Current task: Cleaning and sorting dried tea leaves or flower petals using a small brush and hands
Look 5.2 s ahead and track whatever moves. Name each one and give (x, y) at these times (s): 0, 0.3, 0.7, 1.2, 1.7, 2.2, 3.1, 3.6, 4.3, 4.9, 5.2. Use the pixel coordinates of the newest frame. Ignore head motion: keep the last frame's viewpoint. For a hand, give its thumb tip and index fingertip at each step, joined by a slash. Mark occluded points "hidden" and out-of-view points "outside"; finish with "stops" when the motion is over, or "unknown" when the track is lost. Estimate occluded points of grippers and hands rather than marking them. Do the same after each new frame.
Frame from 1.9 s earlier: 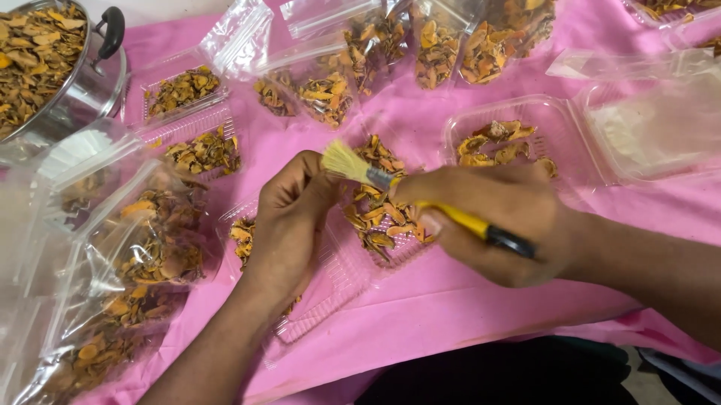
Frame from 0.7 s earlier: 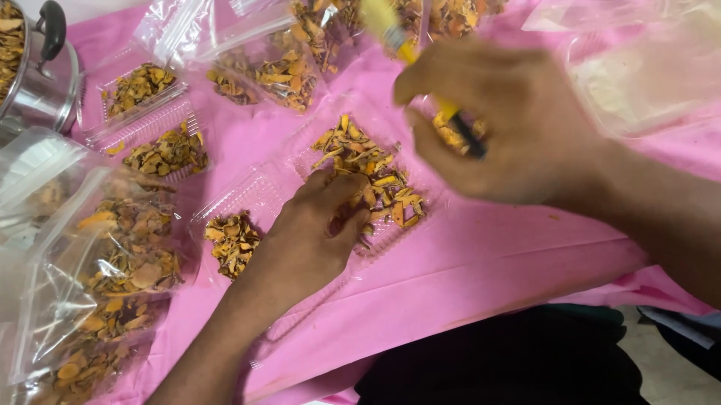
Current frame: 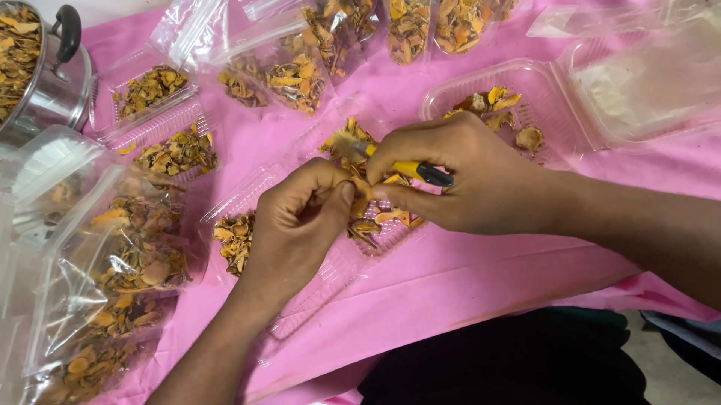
small yellow-handled brush: (394, 164) (396, 167) (396, 151) (386, 174) (371, 173) (371, 182) (376, 185) (407, 166) (415, 206) (366, 147) (361, 146)
small dried orange slice: hidden hidden hidden hidden (359, 187) (360, 195) (362, 194) (319, 161) (307, 152) (358, 180) (363, 182)
left hand: (353, 189)/(360, 201) (366, 197)/(367, 205) (388, 224)/(388, 215) (397, 229)/(405, 216) (349, 186)/(352, 218) (359, 207)/(365, 218) (359, 203)/(347, 224) (321, 171)/(307, 198) (305, 170)/(307, 186) (356, 191)/(358, 206) (361, 196)/(356, 210)
right hand: (378, 190)/(372, 185) (375, 188)/(375, 192) (391, 168)/(372, 169) (390, 189)/(382, 201) (370, 201)/(353, 173) (376, 203)/(360, 186) (373, 207)/(364, 187) (437, 173)/(402, 160) (443, 203)/(402, 195) (376, 195)/(363, 177) (371, 187)/(358, 175)

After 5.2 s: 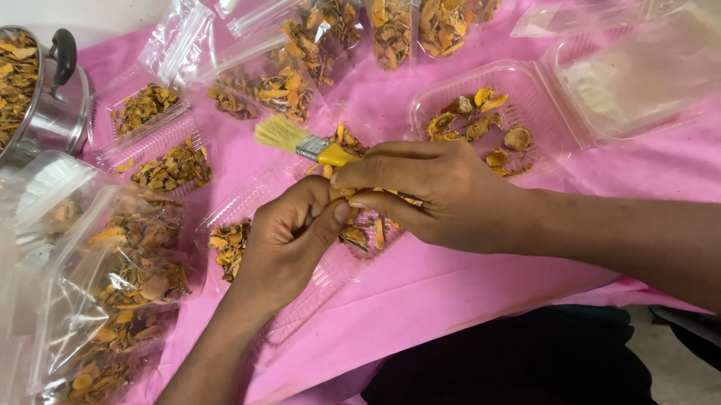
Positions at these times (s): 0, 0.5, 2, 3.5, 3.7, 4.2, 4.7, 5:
small yellow-handled brush: (340, 160) (358, 191) (397, 104) (373, 181) (379, 180) (389, 185) (397, 186) (408, 190)
small dried orange slice: (346, 194) (343, 205) (324, 171) hidden hidden hidden hidden hidden
small dried orange slice: hidden hidden hidden (340, 206) (342, 194) (349, 189) (322, 176) (311, 176)
left hand: (346, 207)/(342, 221) (337, 217)/(340, 232) (322, 189)/(332, 198) (360, 211)/(365, 215) (353, 204)/(352, 211) (345, 209)/(346, 220) (321, 183)/(309, 212) (311, 178)/(314, 198)
right hand: (352, 199)/(339, 188) (353, 226)/(347, 201) (378, 173)/(360, 144) (370, 208)/(352, 199) (364, 203)/(358, 199) (361, 202)/(369, 206) (398, 196)/(367, 173) (409, 194)/(375, 183)

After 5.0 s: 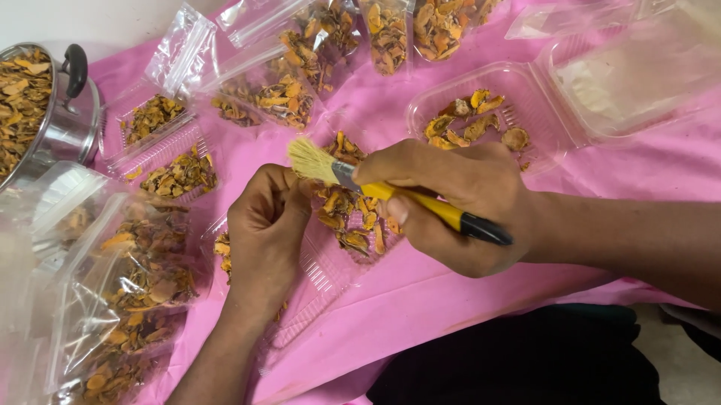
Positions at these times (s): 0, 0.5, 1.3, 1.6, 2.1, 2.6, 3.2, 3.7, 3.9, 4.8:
small yellow-handled brush: (394, 194) (359, 177) (388, 181) (394, 205) (409, 170) (406, 148) (379, 189) (381, 177) (382, 175) (418, 117)
small dried orange slice: (306, 181) (318, 186) (338, 194) (304, 173) (327, 183) hidden hidden hidden hidden hidden
left hand: (306, 183)/(309, 202) (331, 207)/(328, 224) (337, 209)/(336, 218) (309, 182)/(304, 204) (322, 194)/(328, 204) (354, 206)/(353, 202) (350, 209)/(349, 213) (360, 208)/(360, 210) (361, 208)/(363, 212) (352, 203)/(360, 219)
right hand: (394, 197)/(363, 187) (379, 195)/(335, 189) (371, 188)/(361, 184) (395, 207)/(367, 198) (407, 178)/(373, 168) (374, 165)/(383, 172) (384, 208)/(385, 212) (366, 199)/(361, 201) (371, 191)/(370, 195) (428, 169)/(408, 143)

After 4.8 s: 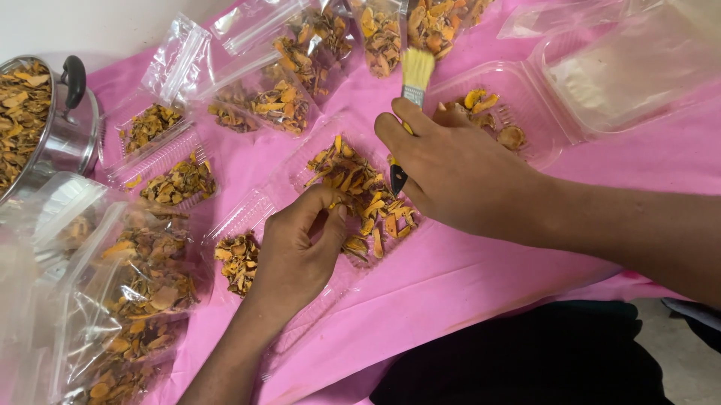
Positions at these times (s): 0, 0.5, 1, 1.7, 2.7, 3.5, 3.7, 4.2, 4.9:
small yellow-handled brush: (407, 121) (401, 134) (366, 173) (379, 168) (408, 181) (354, 197) (364, 192) (369, 187) (402, 186)
clear rounded clamshell container with large dried slices: (544, 97) (520, 76) stops
small dried brown slice: (337, 201) (336, 199) (344, 199) (327, 189) (327, 187) (339, 197) (343, 200) (352, 208) (316, 186)
left hand: (343, 209)/(352, 224) (343, 208)/(342, 222) (341, 207)/(352, 218) (334, 199)/(341, 199) (328, 195)/(313, 228) (331, 210)/(330, 237) (341, 215)/(343, 239) (355, 225)/(364, 232) (319, 194)/(319, 221)
right hand: (418, 172)/(398, 147) (426, 180)/(401, 165) (373, 205)/(348, 195) (370, 197)/(380, 201) (400, 183)/(373, 185) (402, 209)/(337, 216) (376, 206)/(347, 210) (357, 220)/(352, 200) (395, 194)/(371, 185)

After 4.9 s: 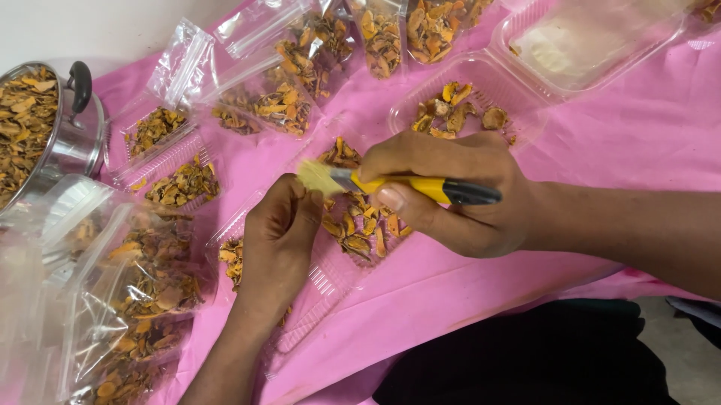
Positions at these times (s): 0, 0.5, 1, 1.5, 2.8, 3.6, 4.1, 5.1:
small yellow-handled brush: (397, 185) (405, 191) (370, 173) (401, 87) (370, 173) (369, 174) (370, 169) (368, 182)
left hand: (317, 195)/(317, 221) (325, 198)/(318, 225) (356, 220)/(366, 224) (351, 217)/(342, 207) (348, 216)/(354, 217) (354, 220)/(363, 215) (352, 209)/(348, 226) (359, 218)/(359, 226)
right hand: (390, 193)/(367, 184) (394, 189)/(367, 183) (355, 210)/(355, 204) (374, 150)/(384, 141) (370, 206)/(365, 206) (370, 215)/(361, 208) (354, 211)/(354, 199) (365, 206)/(362, 211)

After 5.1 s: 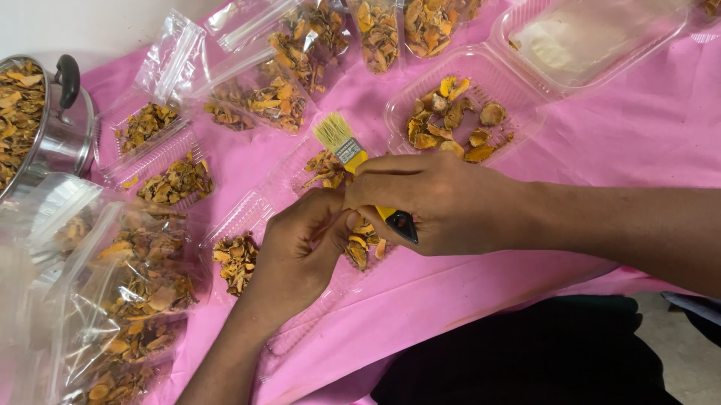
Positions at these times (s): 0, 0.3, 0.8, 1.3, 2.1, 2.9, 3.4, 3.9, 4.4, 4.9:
small yellow-handled brush: (366, 179) (369, 176) (373, 179) (369, 181) (403, 185) (405, 181) (431, 161) (418, 160) (425, 194) (351, 177)
thin dried orange slice: hidden (344, 197) (325, 207) (328, 189) (320, 187) (315, 187) (307, 177) (307, 183) (311, 180) hidden
left hand: (357, 215)/(357, 224) (341, 210)/(339, 231) (345, 207)/(332, 224) (330, 202)/(321, 232) (320, 194)/(301, 230) (314, 193)/(294, 231) (310, 191)/(294, 228) (307, 191)/(294, 226) (308, 193)/(299, 226) (341, 212)/(344, 234)
right hand: (363, 204)/(360, 210) (355, 214)/(358, 210) (361, 211)/(365, 210) (356, 208)/(359, 208) (393, 183)/(363, 174) (402, 167)/(368, 179) (429, 134)/(385, 154) (425, 145)/(377, 153) (417, 169)/(385, 186) (369, 206)/(331, 198)

